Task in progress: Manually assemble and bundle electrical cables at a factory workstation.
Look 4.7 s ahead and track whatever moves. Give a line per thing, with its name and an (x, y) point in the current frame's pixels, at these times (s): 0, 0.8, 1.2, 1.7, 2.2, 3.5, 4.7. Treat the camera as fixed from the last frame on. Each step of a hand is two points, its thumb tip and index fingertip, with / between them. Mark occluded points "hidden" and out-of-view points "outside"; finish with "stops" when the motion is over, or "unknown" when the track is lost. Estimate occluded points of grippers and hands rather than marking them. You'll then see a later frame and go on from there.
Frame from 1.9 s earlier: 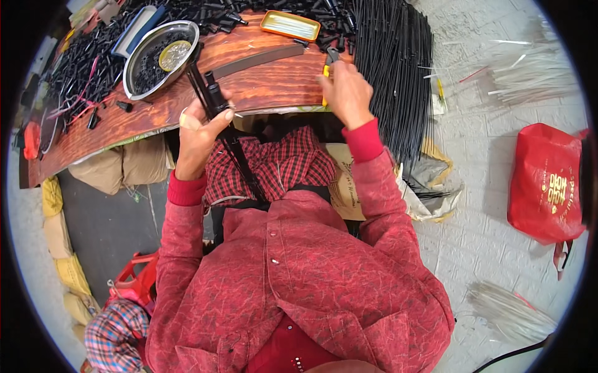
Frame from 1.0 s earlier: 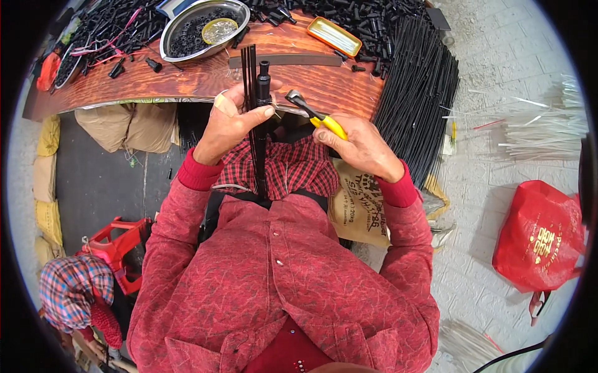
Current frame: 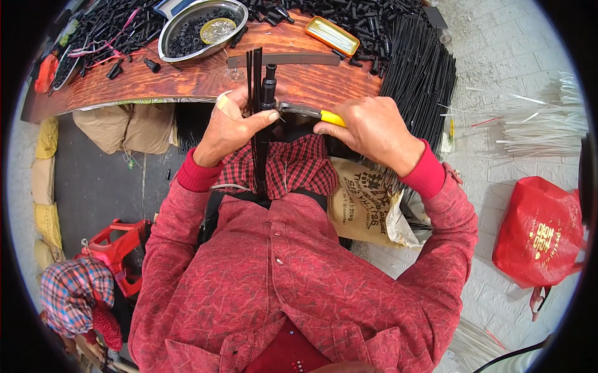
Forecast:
yellow-handled pliers: (320, 115) (322, 145) (322, 140) (320, 142) (320, 138) (307, 132) (302, 132)
left hand: (276, 116)/(280, 92) (278, 127)/(285, 108) (280, 126)/(283, 108) (272, 126)/(278, 103) (273, 126)/(280, 106) (261, 127)/(266, 93) (263, 123)/(266, 90)
right hand: (321, 131)/(346, 120) (325, 127)/(348, 164) (328, 155)/(337, 163) (340, 134)/(337, 176) (324, 154)/(321, 160) (314, 143)/(306, 143) (306, 143)/(297, 136)

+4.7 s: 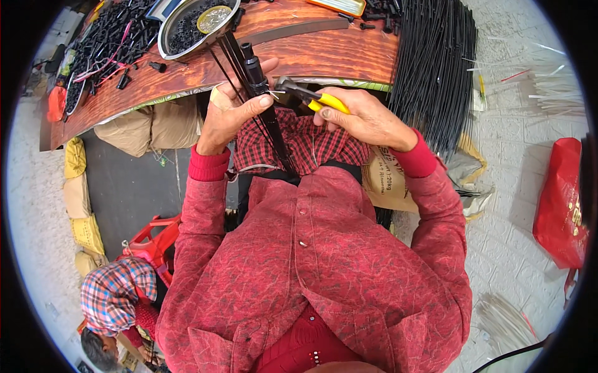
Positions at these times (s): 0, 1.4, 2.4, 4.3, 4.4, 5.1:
yellow-handled pliers: (318, 101) (323, 94) (321, 101) (330, 114) stops
left hand: (273, 98)/(271, 64) (280, 103)/(283, 85) (275, 102)/(280, 82) (285, 108)/(296, 82) (286, 109)/(297, 83) (270, 84)/(283, 66)
right hand: (323, 112)/(314, 106) (350, 98)/(320, 79) (334, 129)/(341, 98) (330, 126)/(336, 135) (329, 125)/(339, 136) (333, 125)/(327, 133)

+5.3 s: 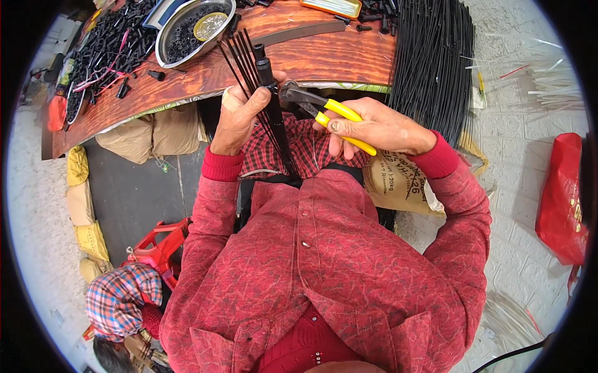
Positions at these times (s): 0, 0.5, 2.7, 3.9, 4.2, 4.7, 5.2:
black rod bundle with central shaft: (270, 108) (269, 107) (255, 110) (225, 110) (224, 108) (224, 107) (230, 108)
yellow-handled pliers: (326, 112) (320, 108) (290, 118) (219, 21) (215, 26) (212, 19) (236, 12)
left hand: (266, 90)/(278, 74) (264, 85)/(279, 76) (246, 87)/(262, 84) (217, 92)/(231, 85) (217, 91)/(231, 84) (216, 90)/(231, 82) (223, 90)/(236, 81)
right hand: (327, 124)/(320, 131) (327, 122)/(317, 124) (293, 122)/(291, 144) (231, 19)/(236, 15) (227, 22)/(232, 17) (219, 24)/(224, 18) (222, 24)/(227, 26)

